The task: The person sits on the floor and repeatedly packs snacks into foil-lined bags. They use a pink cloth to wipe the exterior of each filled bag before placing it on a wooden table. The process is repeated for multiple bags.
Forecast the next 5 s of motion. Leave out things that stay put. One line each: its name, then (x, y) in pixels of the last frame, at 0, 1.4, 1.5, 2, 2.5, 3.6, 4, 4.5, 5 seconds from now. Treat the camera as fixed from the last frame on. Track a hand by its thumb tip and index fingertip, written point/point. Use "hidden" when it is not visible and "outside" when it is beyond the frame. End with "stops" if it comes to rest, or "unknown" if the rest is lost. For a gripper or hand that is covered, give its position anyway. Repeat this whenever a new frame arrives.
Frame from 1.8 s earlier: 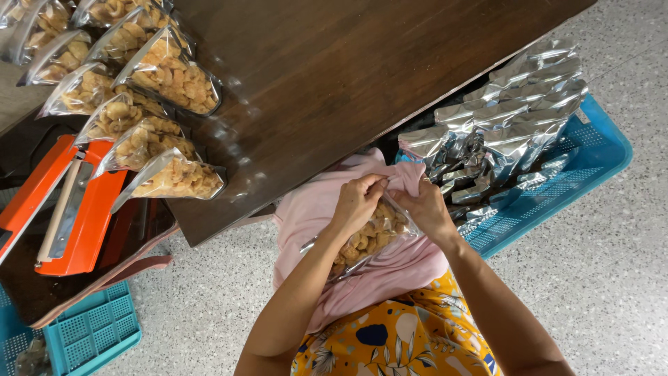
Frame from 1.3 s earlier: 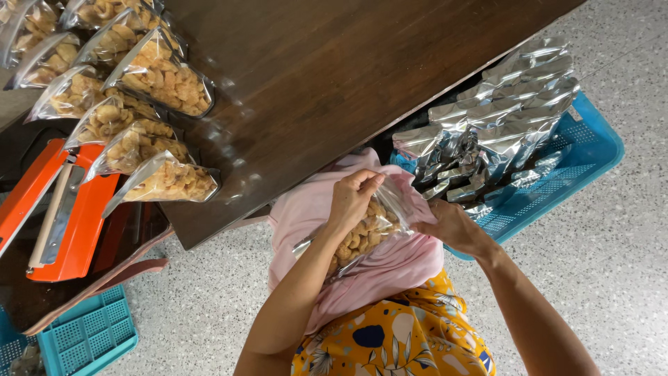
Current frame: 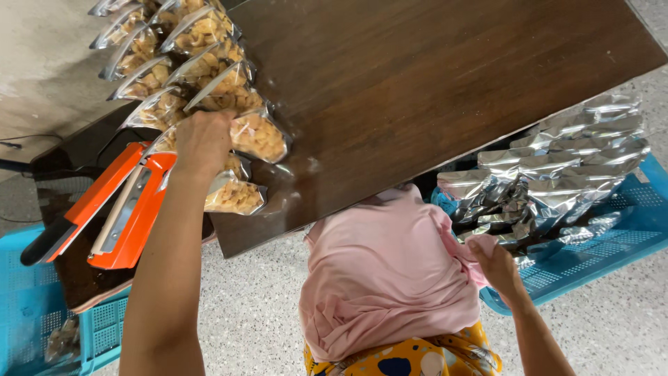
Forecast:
pink cloth: (388, 274) (403, 271) (403, 271) (403, 271) (399, 282) (407, 278) (413, 277) (406, 279) (412, 268)
clear-front foil snack bag: (248, 136) (258, 119) stops
clear-front foil snack bag: hidden (467, 199) (477, 202) (415, 233) (401, 233) (395, 232) (408, 219) (405, 223) (395, 223)
left hand: (224, 122)/(233, 118) (420, 222)/(413, 221) (442, 228)/(421, 208) (370, 237)/(378, 229) (354, 232)/(353, 217) (366, 238)/(367, 227) (365, 226)/(375, 225) (364, 232)/(374, 231) (372, 235)/(376, 233)
right hand: (471, 247)/(476, 259) (478, 207)/(480, 205) (475, 230)/(476, 230) (520, 232)/(511, 228) (501, 247)/(492, 258) (435, 209)/(442, 203) (471, 275)/(465, 275) (466, 213)/(465, 213) (419, 285)/(428, 265)

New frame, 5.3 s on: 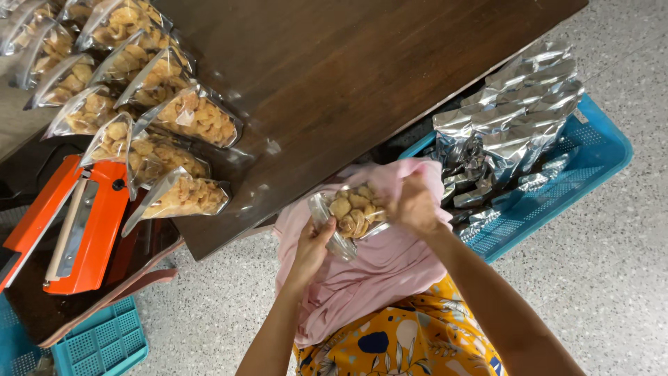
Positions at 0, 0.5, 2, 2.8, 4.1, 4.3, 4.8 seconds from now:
pink cloth: (371, 256) (405, 236) (376, 269) (379, 268) (376, 274) (389, 270) (391, 276)
clear-front foil snack bag: (353, 213) (365, 214) (356, 227) (368, 242) stops
left hand: (332, 219)/(333, 210) (345, 240)/(349, 241) (344, 246)/(343, 244) (381, 195)/(380, 192) (378, 192)/(374, 193) (397, 198)/(375, 188) (395, 206)/(376, 187)
right hand: (391, 194)/(400, 185) (490, 220)/(472, 201) (425, 182)/(433, 171) (406, 221)/(412, 222) (432, 243)/(433, 247) (500, 221)/(485, 223) (428, 235)/(424, 220)

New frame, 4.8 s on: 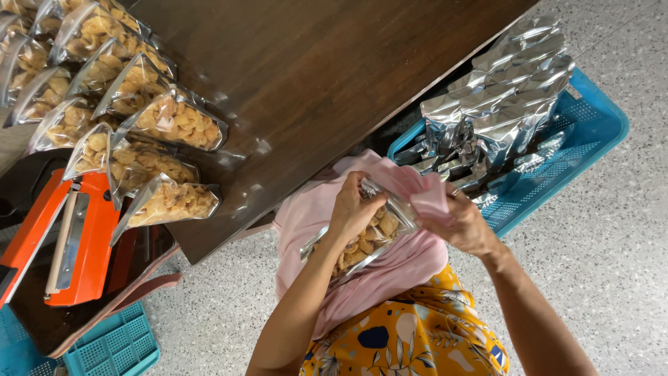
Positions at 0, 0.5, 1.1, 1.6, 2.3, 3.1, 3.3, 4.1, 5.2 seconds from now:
pink cloth: (376, 266) (367, 264) (368, 267) (363, 265) (355, 249) (369, 237) (369, 237) (369, 237) (383, 248)
clear-front foil snack bag: (363, 236) (363, 236) (366, 235) (358, 229) (234, 156) (196, 163) (201, 151) stops
clear-front foil snack bag: hidden hidden hidden hidden hidden (487, 148) (494, 149) (411, 185) (353, 204)
left hand: (386, 197)/(367, 179) (379, 198)/(372, 176) (378, 181)/(376, 179) (375, 181)/(375, 176) (196, 144)/(211, 132) (160, 169)/(146, 147) (213, 170)/(206, 146) (393, 217)/(377, 189) (310, 216)/(316, 208)
right hand: (420, 225)/(415, 209) (387, 191)/(391, 174) (388, 190)/(387, 186) (412, 226)/(414, 217) (412, 220)/(414, 218) (497, 152)/(489, 133) (511, 149)/(495, 128) (387, 227)/(388, 218) (560, 178)/(520, 176)

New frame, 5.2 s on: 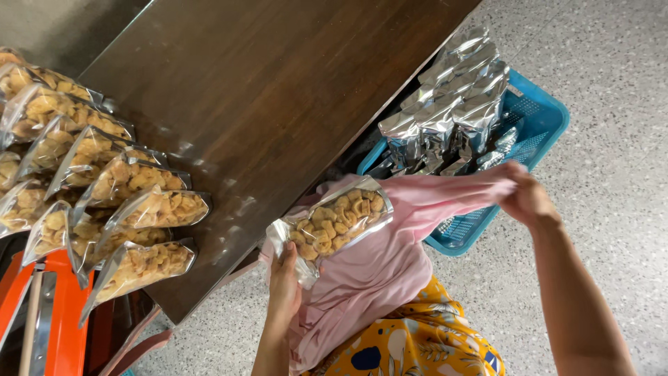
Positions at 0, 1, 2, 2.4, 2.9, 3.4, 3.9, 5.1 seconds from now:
pink cloth: (371, 261) (361, 263) (365, 258) (359, 265) (364, 261) (359, 268) (389, 247) (366, 269)
clear-front foil snack bag: (332, 223) (349, 220) (344, 209) (345, 212) (352, 205) (348, 220) (354, 223) (341, 242)
left hand: (290, 244)/(296, 234) (318, 237)/(324, 240) (316, 231)/(328, 227) (315, 231)/(330, 227) (324, 226)/(331, 223) (320, 237)/(331, 234) (330, 258)/(323, 249) (326, 262)/(329, 254)
right hand: (519, 167)/(483, 170) (402, 166)/(396, 165) (394, 247)/(390, 239) (386, 225)/(379, 214) (434, 221)/(425, 212) (382, 176)/(383, 177) (516, 221)/(479, 195) (358, 198)/(363, 189)

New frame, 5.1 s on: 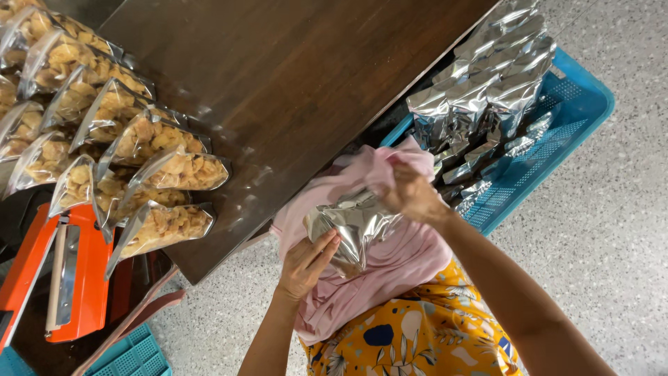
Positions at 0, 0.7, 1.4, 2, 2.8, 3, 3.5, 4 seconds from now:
pink cloth: (376, 256) (373, 255) (375, 268) (375, 270) (386, 266) (379, 272) (371, 271) (370, 271)
clear-front foil snack bag: (353, 227) (360, 254) (358, 233) (363, 236) stops
left hand: (336, 246)/(340, 238) (393, 216)/(399, 210) (366, 180)/(366, 174) (368, 185)/(368, 180) (401, 199)/(385, 173) (393, 204)/(384, 174) (384, 192)/(381, 182) (382, 190)/(384, 185)
right hand: (373, 183)/(378, 174) (424, 240)/(426, 242) (401, 214)/(412, 219) (394, 209)/(409, 215) (439, 226)/(434, 213) (413, 227)/(418, 214) (393, 200)/(404, 188) (388, 194)/(391, 186)

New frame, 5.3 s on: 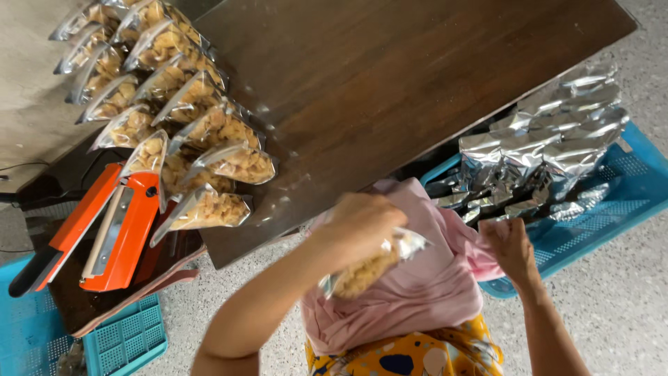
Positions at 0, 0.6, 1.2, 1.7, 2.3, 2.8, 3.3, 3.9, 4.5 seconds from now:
pink cloth: (402, 277) (408, 293) (399, 271) (399, 271) (399, 271) (399, 271) (443, 274) (415, 276) (420, 268)
clear-front foil snack bag: (371, 263) (264, 21) (246, 11) outside stops
clear-front foil snack bag: hidden hidden hidden (521, 168) (468, 217) (403, 239) (400, 233) (378, 245) (402, 227)
left hand: (388, 232)/(392, 228) outside unknown
right hand: (482, 235)/(494, 229) (466, 301)/(462, 293) (491, 227)/(491, 222) (525, 166)/(522, 153) (469, 248)/(459, 242) (493, 214)/(495, 213) (617, 244)/(567, 218) (391, 252)/(406, 247) (433, 294)/(462, 300)

